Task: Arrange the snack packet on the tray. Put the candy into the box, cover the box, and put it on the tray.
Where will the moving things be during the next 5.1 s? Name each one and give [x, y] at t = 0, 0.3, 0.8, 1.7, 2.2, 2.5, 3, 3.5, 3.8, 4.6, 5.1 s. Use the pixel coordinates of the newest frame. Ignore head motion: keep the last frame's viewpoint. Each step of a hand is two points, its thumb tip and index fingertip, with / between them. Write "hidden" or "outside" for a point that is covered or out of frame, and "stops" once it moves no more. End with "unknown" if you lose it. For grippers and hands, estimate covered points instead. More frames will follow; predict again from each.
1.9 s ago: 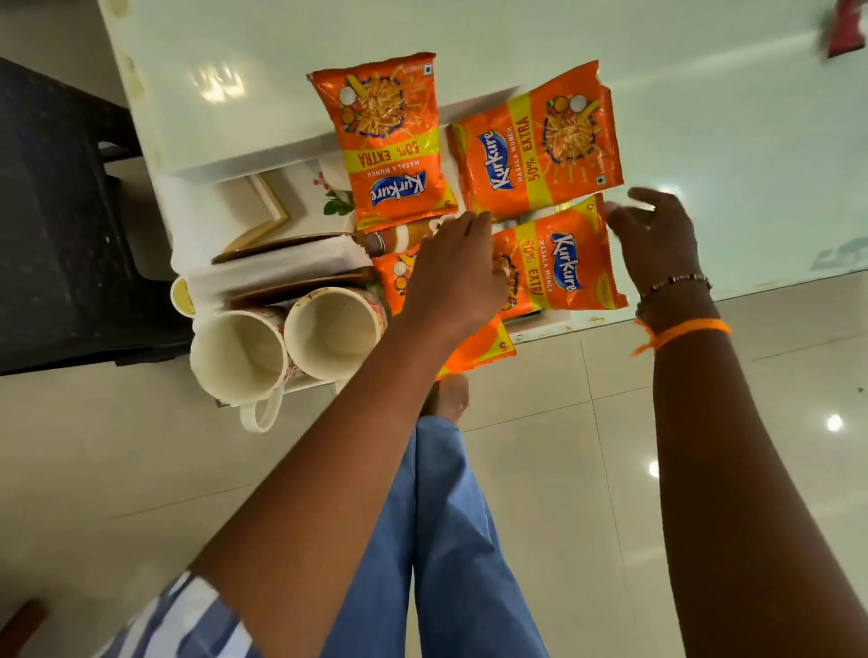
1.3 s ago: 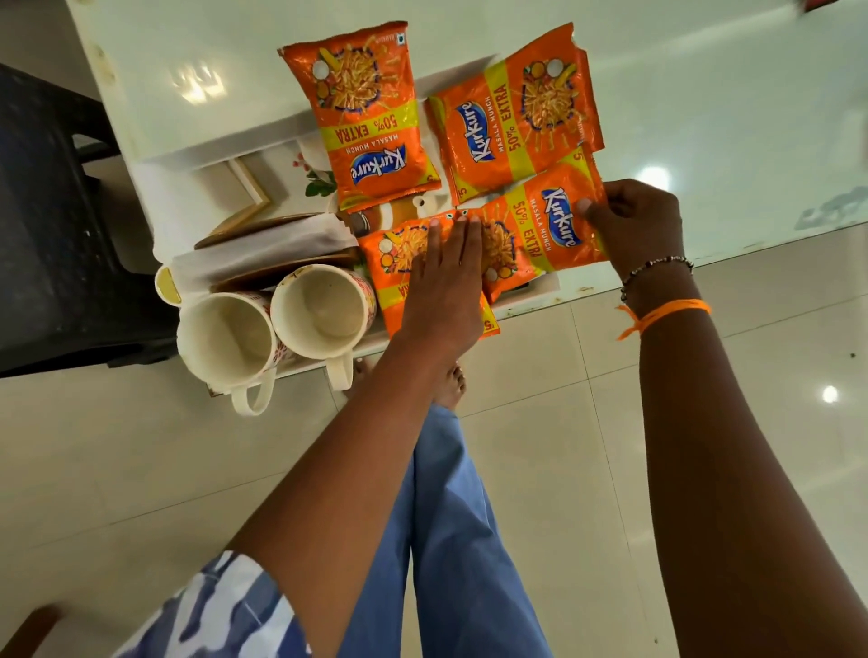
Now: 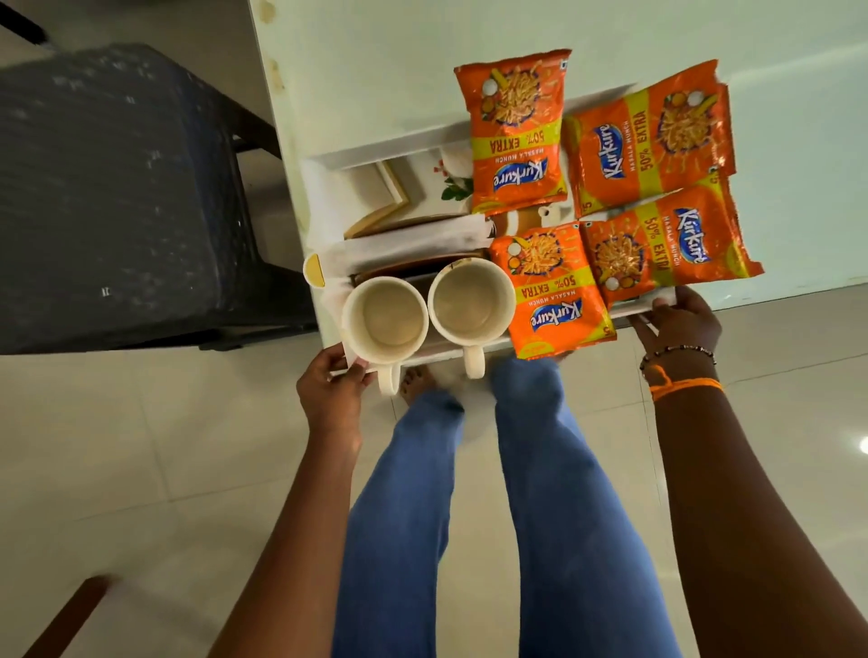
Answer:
orange Kurkure snack packet: [665, 244] [730, 177] outside stops
white serving tray: [488, 227] [538, 150] outside outside outside stops
left hand: [368, 358]/[357, 346] [403, 291]/[393, 281] [540, 119]/[533, 101] [568, 115]/[549, 105] [795, 252]/[781, 237] outside outside outside outside outside outside
right hand: [647, 308]/[660, 285] [698, 252]/[709, 227] [856, 86]/[864, 62] outside/[865, 62] outside outside outside outside outside outside outside

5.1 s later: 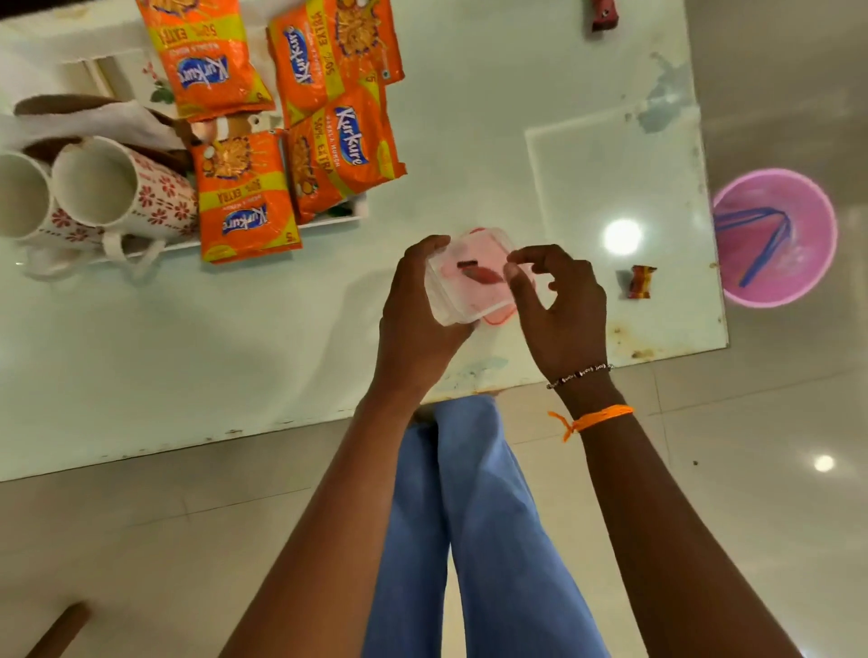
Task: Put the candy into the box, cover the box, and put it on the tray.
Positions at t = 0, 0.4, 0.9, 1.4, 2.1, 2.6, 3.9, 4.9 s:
clear plastic box: [471, 277] [515, 275] [530, 243] [523, 184] [511, 201] [445, 261] [263, 372] [230, 334]
pink box lid: [488, 282] [488, 282] [488, 282] [488, 282] [488, 282] [488, 282] [263, 347] [229, 330]
red wrapped candy: [479, 273] [541, 275] [560, 231] [558, 154] [539, 174] [463, 249] hidden hidden
gold wrapped candy: [642, 282] [632, 290] [548, 242] [545, 167] [529, 188] [452, 255] hidden hidden
red wrapped candy: [605, 14] [605, 14] [605, 14] [605, 14] [583, 136] [431, 264] hidden hidden
left hand: [486, 316]/[443, 244] [529, 313]/[503, 231] [553, 276]/[517, 203] [551, 208]/[503, 130] [538, 219]/[485, 153] [458, 289]/[406, 222] [210, 417]/[166, 324] [91, 313]/[145, 316]
right hand: [510, 266]/[511, 258] [623, 295]/[622, 263] [592, 232]/[581, 211] [598, 87]/[603, 23] [577, 138]/[593, 138] [529, 243]/[524, 237] [255, 405]/[241, 342] [198, 269]/[200, 316]

